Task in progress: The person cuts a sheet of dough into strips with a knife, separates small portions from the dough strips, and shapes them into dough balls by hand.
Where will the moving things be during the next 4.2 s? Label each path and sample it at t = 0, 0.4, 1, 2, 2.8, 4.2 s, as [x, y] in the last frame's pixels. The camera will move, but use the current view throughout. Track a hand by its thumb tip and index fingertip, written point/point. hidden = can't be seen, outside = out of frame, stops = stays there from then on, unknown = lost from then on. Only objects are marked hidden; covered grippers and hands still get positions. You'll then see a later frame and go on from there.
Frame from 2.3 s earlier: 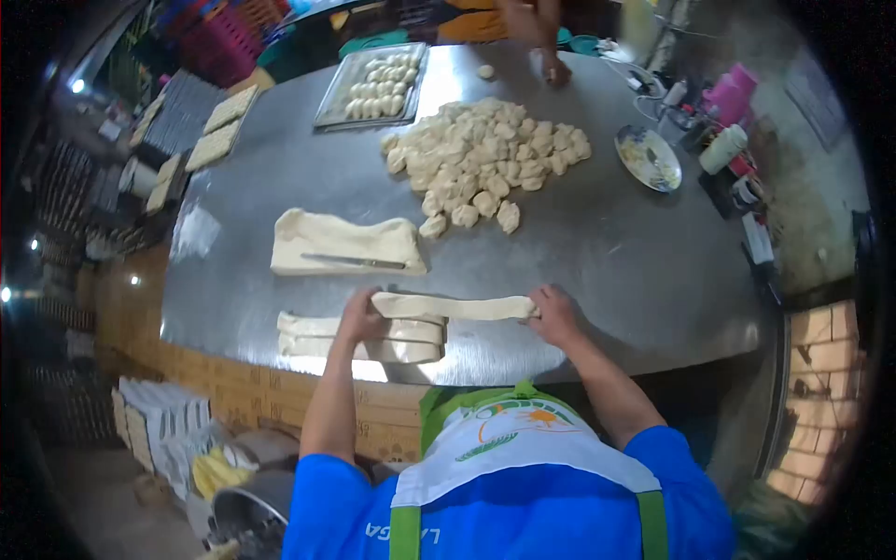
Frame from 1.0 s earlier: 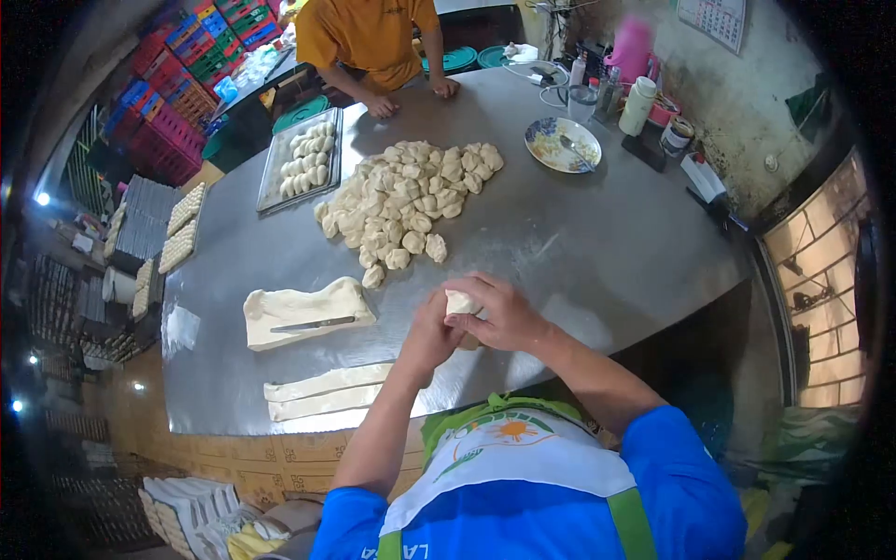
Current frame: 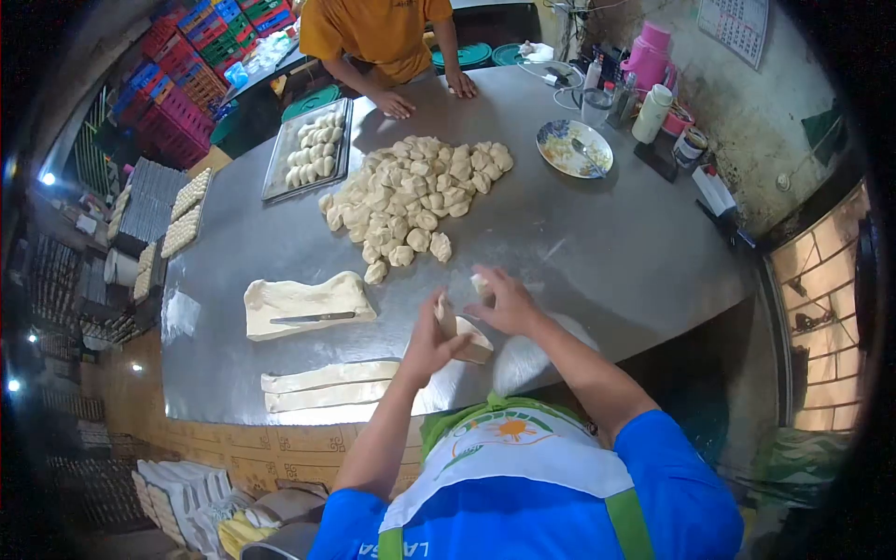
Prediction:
long dough strip: [462, 333] [434, 332] [451, 312] [442, 317] [438, 317] [412, 331]
left hand: [469, 341]/[459, 301] [472, 323]/[474, 301] [458, 327]/[450, 280] [452, 314]/[441, 265] [451, 332]/[450, 294] [429, 338]/[424, 316]
right hand: [475, 303]/[484, 278] [461, 322]/[456, 291] [465, 310]/[468, 287] [450, 305]/[451, 280] [459, 296]/[469, 274] [410, 328]/[404, 307]

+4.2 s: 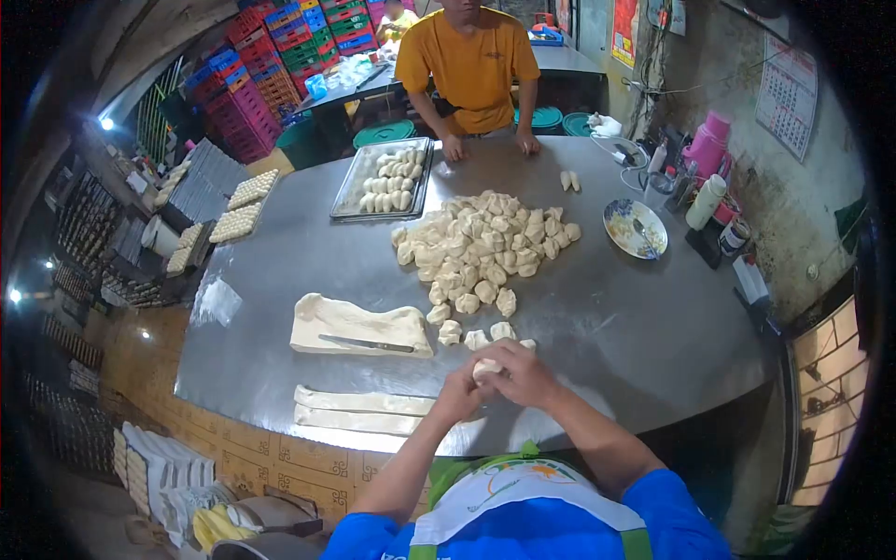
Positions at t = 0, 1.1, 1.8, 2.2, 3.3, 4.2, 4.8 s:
long dough strip: [483, 375] [493, 356] [465, 369] [492, 357] [501, 359] [504, 354] [515, 390]
left hand: [494, 384]/[493, 363] [502, 366]/[504, 351] [461, 327]/[444, 307] [503, 354]/[487, 290] [498, 381]/[505, 347] [500, 365]/[501, 319] [505, 392]/[512, 388]
right hand: [485, 372]/[484, 352] [493, 364]/[501, 332] [477, 404]/[476, 371] [500, 374]/[494, 342] [505, 361]/[506, 341] [504, 375]/[501, 344] [508, 358]/[514, 343]

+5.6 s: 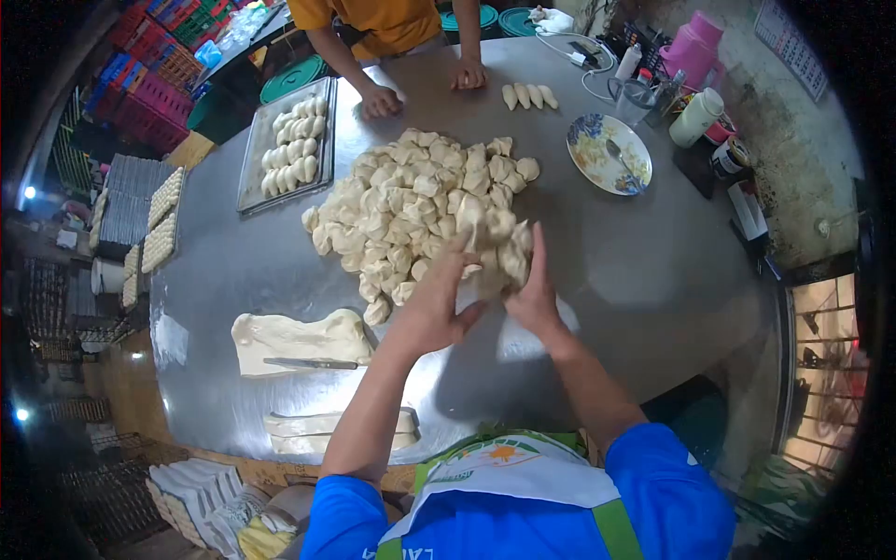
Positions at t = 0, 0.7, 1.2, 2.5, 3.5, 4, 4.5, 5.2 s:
long dough strip: [333, 423] [344, 413] [353, 435] [459, 402] [463, 395] [454, 397] [451, 404] [463, 415]
left hand: [474, 305]/[476, 264] [283, 414]/[282, 409] [375, 431]/[358, 414] [507, 412]/[508, 381] [504, 401]/[497, 354] [494, 388]/[507, 373] [495, 393]/[492, 355] [535, 437]/[563, 429]
right hand: [498, 283]/[532, 228] [401, 407]/[405, 402] [361, 447]/[343, 414] [490, 425]/[494, 404] [505, 404]/[506, 371] [490, 417]/[498, 390] [495, 411]/[487, 397] [509, 363]/[522, 335]

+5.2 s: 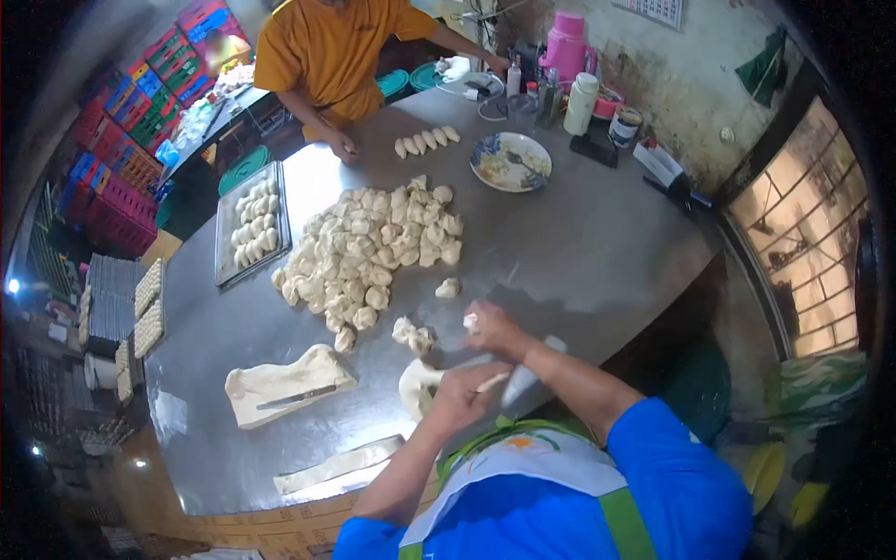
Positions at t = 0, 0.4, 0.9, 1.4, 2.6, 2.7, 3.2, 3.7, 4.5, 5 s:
long dough strip: [421, 386] [445, 362] [438, 352] [439, 352] [433, 385] [431, 387] hidden hidden hidden [442, 368]
clear plastic mug with grey rim: [522, 113] [522, 113] [522, 113] [524, 113] [597, 135] [620, 191] [794, 394] [781, 372] [673, 210] [554, 80]
left hand: [485, 384]/[505, 368] [500, 345]/[498, 328] [477, 337]/[472, 331] [475, 329]/[472, 327] [479, 378]/[477, 366] [475, 384]/[474, 372] [453, 379]/[456, 358] [449, 349]/[451, 330] [465, 352]/[465, 341] [481, 358]/[478, 352]
right hand: [458, 345]/[463, 320] [499, 247]/[498, 228] [474, 119]/[491, 111] [482, 119]/[492, 114] [707, 149]/[707, 153] [739, 223]/[743, 183] unknown

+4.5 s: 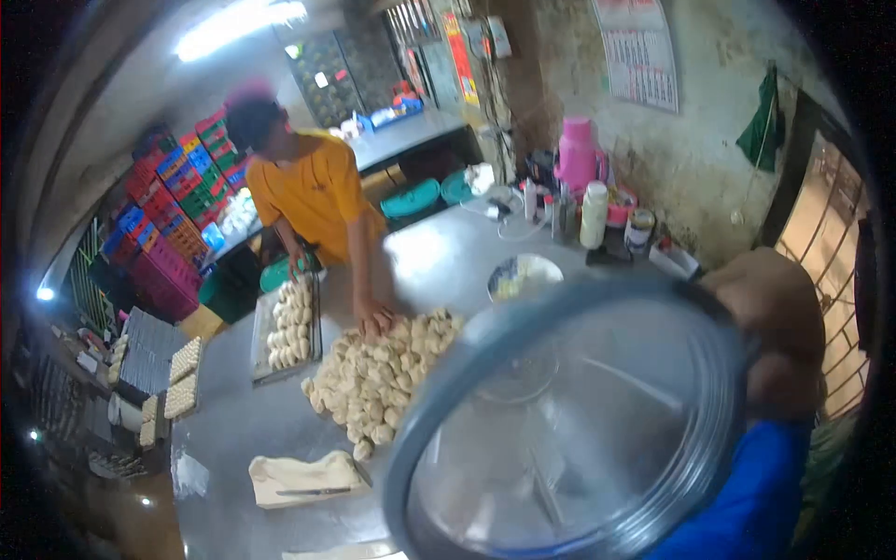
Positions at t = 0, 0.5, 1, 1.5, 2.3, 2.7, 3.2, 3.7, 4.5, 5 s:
long dough strip: hidden [443, 486] [446, 478] [429, 484] [421, 500] [427, 517] [422, 493] [433, 485] [413, 482] [423, 491]
clear plastic mug with grey rim: [567, 427] [557, 205] [547, 233] stops
left hand: [465, 474]/[467, 464] [480, 479]/[479, 474] [485, 486]/[476, 467] [465, 476]/[434, 436] [435, 493]/[435, 485] [460, 505]/[454, 481] [434, 496]/[427, 480] [442, 492]/[443, 480] [426, 487]/[418, 474] [438, 503]/[425, 484]
right hand: [655, 224]/[650, 249] [576, 217]/[577, 232] [556, 238]/[557, 251] [459, 455]/[450, 441] [419, 505]/[415, 484] [449, 465]/[453, 444] [420, 497]/[407, 484] [422, 495]/[422, 473] [410, 491]/[396, 469] [441, 472]/[444, 443]

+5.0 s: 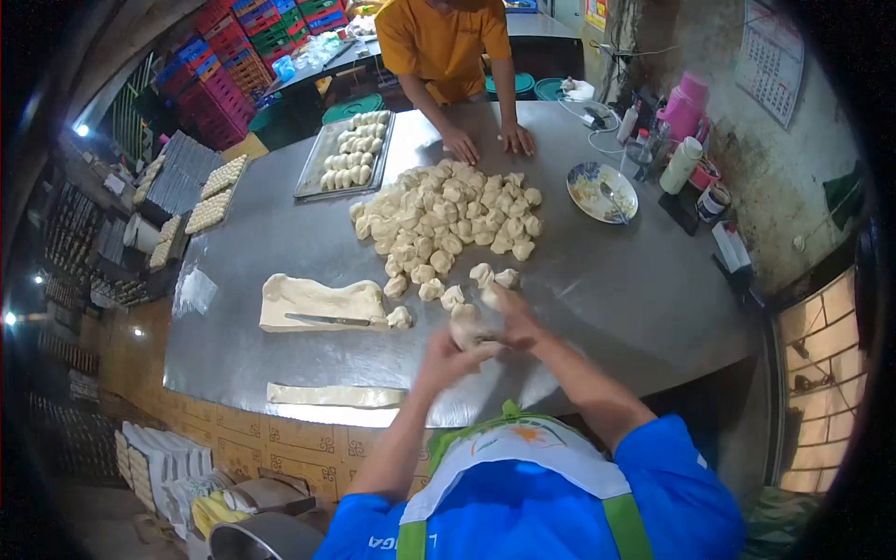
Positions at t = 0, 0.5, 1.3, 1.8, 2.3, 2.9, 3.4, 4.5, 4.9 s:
long dough strip: [469, 332] [436, 315] [490, 367] [467, 327] [518, 366] hidden hidden hidden hidden
long dough strip: [337, 396] [337, 396] [337, 396] [337, 396] [337, 396] [337, 396] [337, 396] [346, 364] [459, 373]
handful of dough balls: hidden hidden [466, 291] [466, 291] [466, 291] [477, 258] hidden hidden hidden
left hand: [478, 351]/[475, 324] [451, 327]/[408, 278] [488, 360]/[499, 354] [475, 340]/[471, 321] [508, 357]/[517, 347] [473, 278]/[476, 255] [457, 297]/[458, 295] [276, 381]/[263, 362] [408, 330]/[403, 318]
right hand: [481, 325]/[492, 296] [465, 351]/[460, 318] [482, 326]/[487, 300] [467, 331]/[463, 307] [491, 314]/[498, 293] [483, 277]/[485, 247] [478, 276]/[477, 245] [441, 376]/[435, 358] [550, 388]/[552, 374]

